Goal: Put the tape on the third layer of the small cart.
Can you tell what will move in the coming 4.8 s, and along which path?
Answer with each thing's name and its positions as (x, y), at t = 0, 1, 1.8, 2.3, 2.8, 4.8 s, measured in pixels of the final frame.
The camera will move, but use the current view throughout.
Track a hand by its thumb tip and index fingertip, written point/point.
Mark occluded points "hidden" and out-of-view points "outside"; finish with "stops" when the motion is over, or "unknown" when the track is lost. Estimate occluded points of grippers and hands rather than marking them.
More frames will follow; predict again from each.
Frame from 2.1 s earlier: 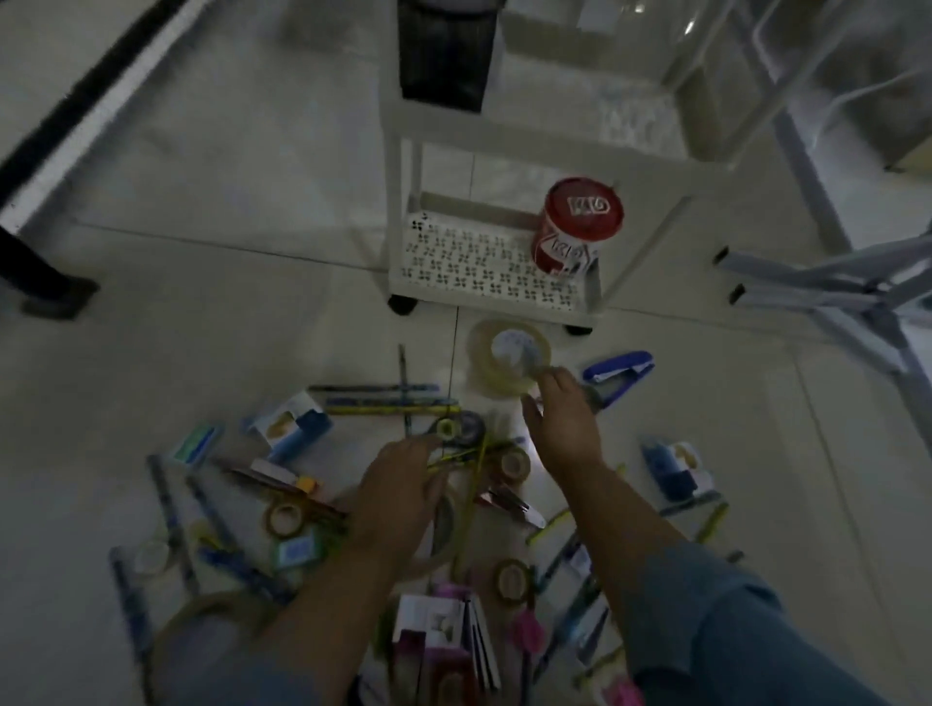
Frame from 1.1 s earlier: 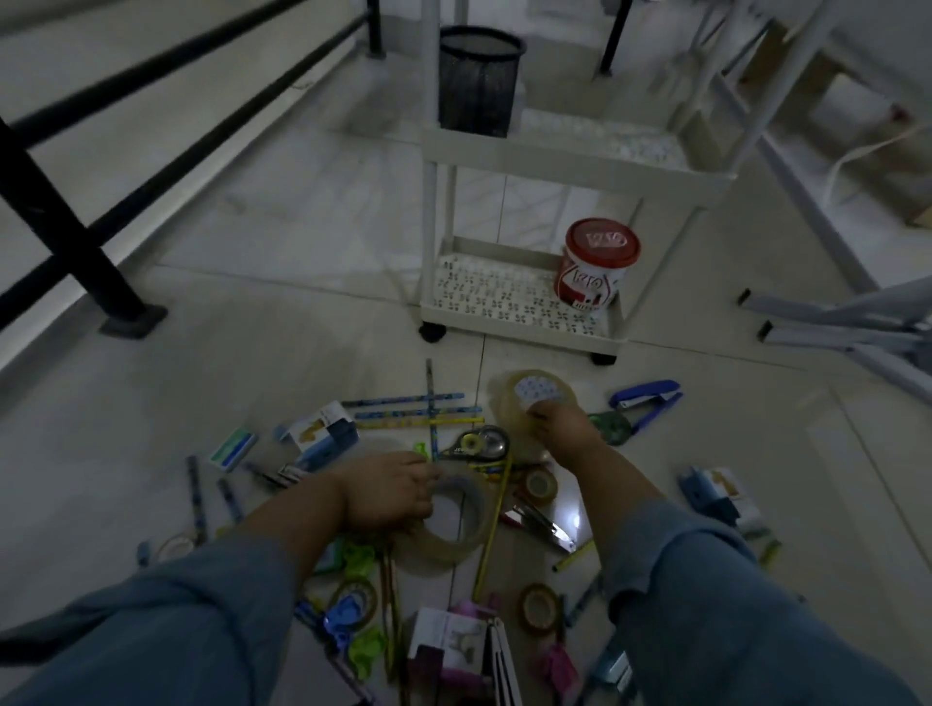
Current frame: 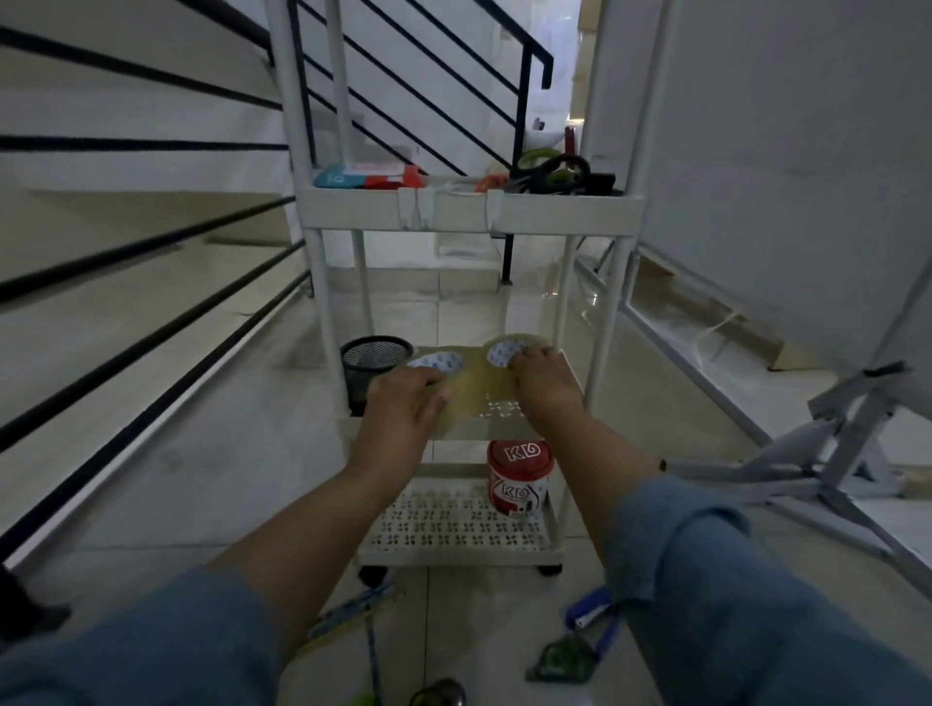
large clear packing tape roll: (513, 364) (534, 368) stops
large clear packing tape roll: (441, 378) (464, 356) (468, 367) stops
left hand: (445, 385)/(443, 378) (467, 350)/(460, 343) (464, 367)/(449, 365) (465, 380)/(451, 389) (362, 650)/(352, 616) (461, 443)/(447, 397)
right hand: (522, 377)/(517, 351) (507, 393)/(524, 377) (511, 394)/(530, 391) (513, 399)/(526, 417) (419, 594)/(422, 559) (504, 346)/(501, 332)

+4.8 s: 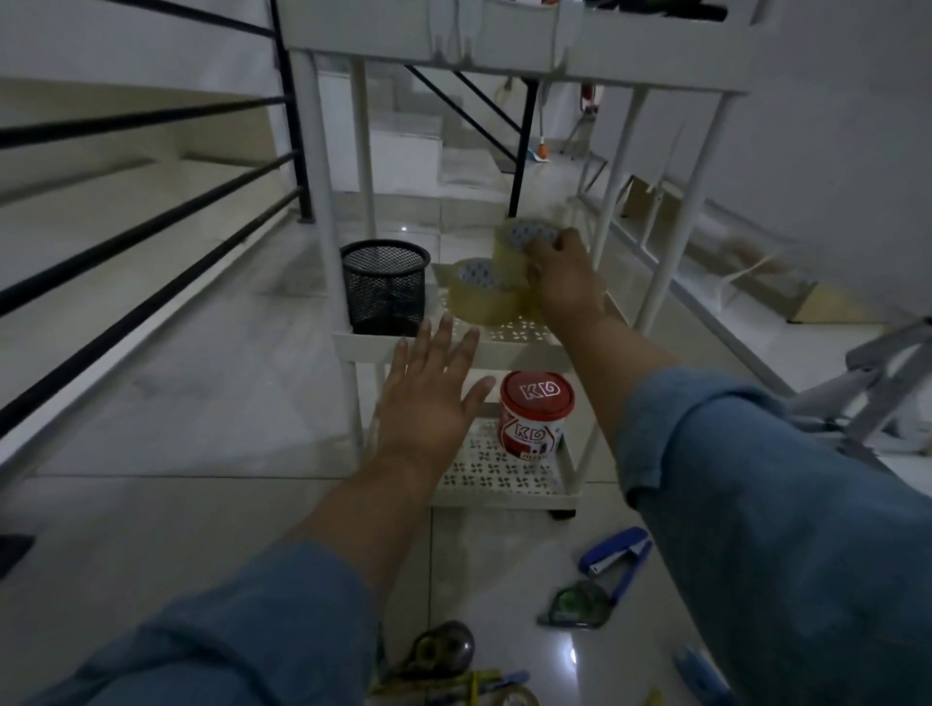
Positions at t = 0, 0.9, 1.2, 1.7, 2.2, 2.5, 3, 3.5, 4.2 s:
left hand: (487, 370)/(471, 315) outside/(389, 686) outside outside (479, 699)/outside outside outside outside outside
right hand: (537, 260)/(533, 245) outside/(532, 671) outside/(521, 680) outside outside/(507, 703) outside outside outside outside

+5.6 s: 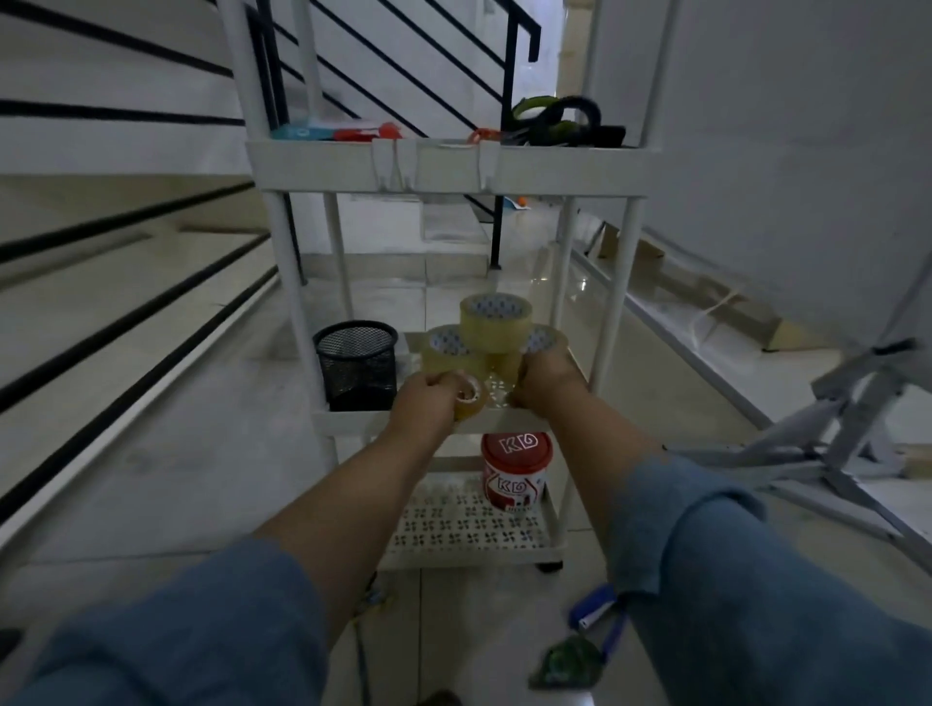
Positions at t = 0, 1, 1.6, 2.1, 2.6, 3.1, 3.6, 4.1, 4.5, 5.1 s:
small amber tape roll: (465, 390) (501, 389) (519, 387) stops
small amber tape roll: (462, 402) (501, 398) (518, 398) (521, 398) (524, 399) (527, 399) (532, 408) hidden hidden hidden
left hand: (460, 372)/(458, 380) (522, 365)/(495, 365) (533, 405)/(502, 389) (553, 392)/(536, 354) (553, 397)/(535, 359) (534, 406)/(503, 393) (519, 367)/(501, 365) outside outside outside
right hand: (526, 374)/(538, 350) (600, 400)/(597, 383) (598, 400)/(595, 386) (601, 403)/(596, 387) (601, 403)/(595, 386) (603, 401)/(598, 385) (567, 494)/(578, 466) outside outside outside

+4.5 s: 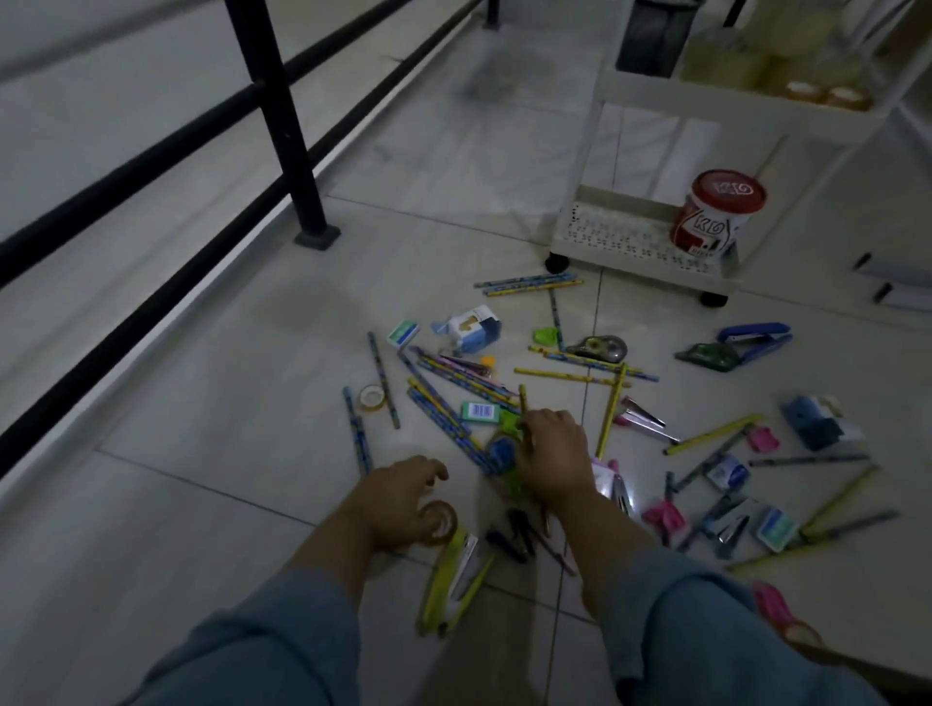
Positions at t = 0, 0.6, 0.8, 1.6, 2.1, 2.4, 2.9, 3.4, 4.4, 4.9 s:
small amber tape roll: (435, 521) (433, 485) (433, 456) (485, 411) (570, 426) (589, 437) (559, 428) (559, 428) (591, 324) (755, 66)
small amber tape roll: (504, 450) (504, 444) (503, 442) (492, 406) (571, 418) (590, 430) (559, 421) (559, 421) (591, 318) (753, 60)
small amber tape roll: (595, 545) (595, 545) (595, 545) (595, 545) (595, 545) (595, 545) (593, 538) (619, 582) (664, 289) (845, 42)
small amber tape roll: (608, 595) (608, 595) (608, 595) (608, 595) (608, 595) (608, 595) (608, 595) (619, 597) (654, 290) (834, 40)
left hand: (448, 513)/(447, 474) (445, 507)/(438, 472) (456, 470)/(436, 448) (476, 389)/(494, 395) (569, 406)/(575, 415) (587, 414)/(595, 424) (559, 408)/(559, 415) (559, 409)/(557, 415) (586, 297)/(581, 310) (743, 46)/(723, 72)
right hand: (520, 439)/(523, 426) (491, 451)/(501, 427) (495, 457)/(502, 431) (502, 399)/(497, 389) (640, 452)/(640, 463) (613, 591)/(609, 545) (590, 555)/(580, 523) (618, 595)/(599, 553) (645, 298)/(649, 275) (814, 49)/(822, 20)

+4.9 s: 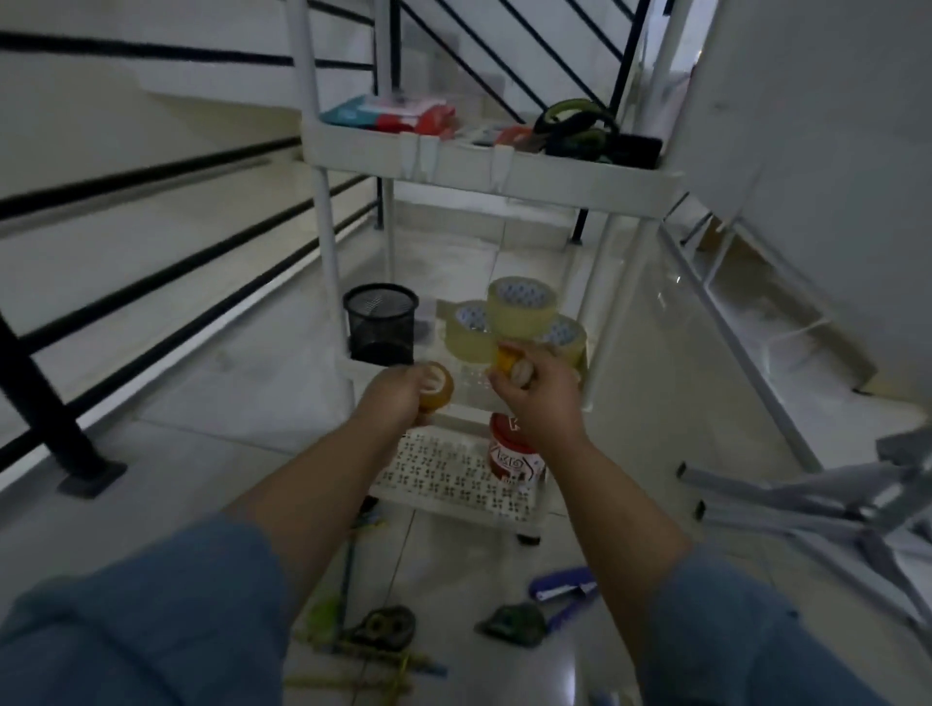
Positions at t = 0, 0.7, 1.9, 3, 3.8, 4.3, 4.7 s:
small amber tape roll: (434, 387) (451, 362) (462, 371) hidden (449, 369) (449, 369) hidden
small amber tape roll: (434, 380) (452, 357) (462, 363) hidden (452, 362) (452, 362) hidden
small amber tape roll: (514, 365) (485, 369) stops
small amber tape roll: (505, 362) (484, 377) stops
small amber tape roll: outside outside outside outside outside (380, 557) (459, 352)
small amber tape roll: outside outside outside outside outside (506, 557) (518, 355)
left hand: (429, 363)/(430, 373) (444, 340)/(444, 338) (454, 348)/(446, 358) outside outside (387, 582)/(375, 531) (467, 361)/(468, 347)
right hand: (489, 370)/(497, 342) (482, 359)/(485, 344) (550, 428)/(600, 404) outside outside (492, 568)/(514, 521) (516, 368)/(518, 341)

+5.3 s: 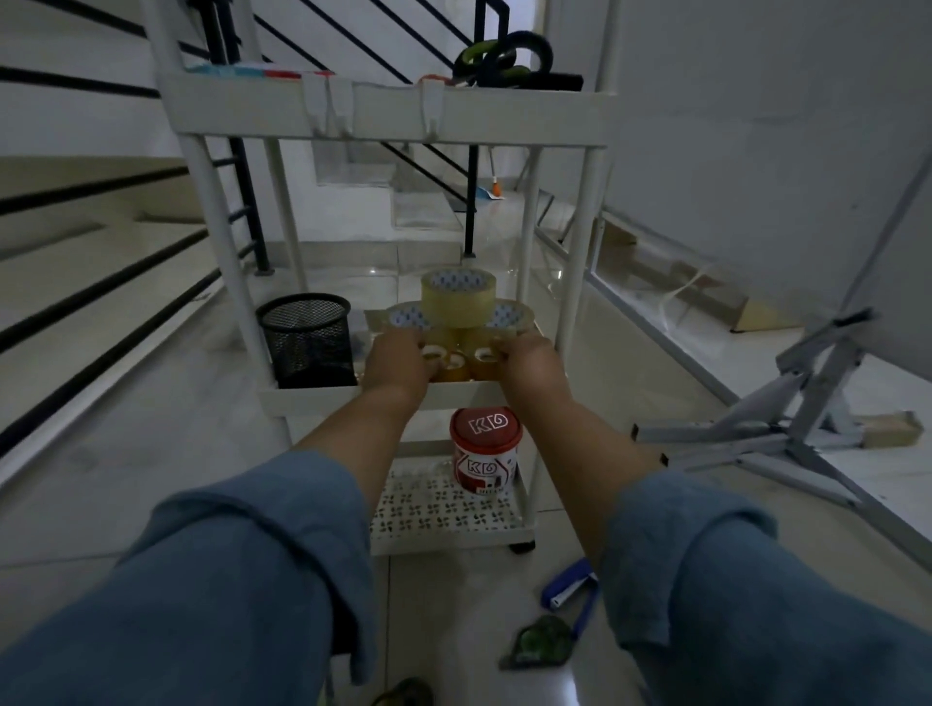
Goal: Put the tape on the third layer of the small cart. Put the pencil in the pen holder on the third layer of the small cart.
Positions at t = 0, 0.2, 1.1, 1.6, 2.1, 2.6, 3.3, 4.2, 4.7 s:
small amber tape roll: (489, 355) (487, 357) (508, 352) (508, 352) (508, 352) (508, 352) (508, 352) hidden hidden
small thin yellowish tape roll: outside outside outside outside outside (423, 352) hidden hidden hidden
left hand: (440, 358)/(425, 350) (439, 358)/(423, 350) outside outside outside/(261, 676) (432, 346)/(421, 342) (479, 348)/(480, 340) outside outside
right hand: (503, 352)/(498, 353) (501, 354)/(494, 353) outside outside (429, 616)/(435, 567) (500, 427)/(513, 369) (499, 435)/(511, 377) outside outside

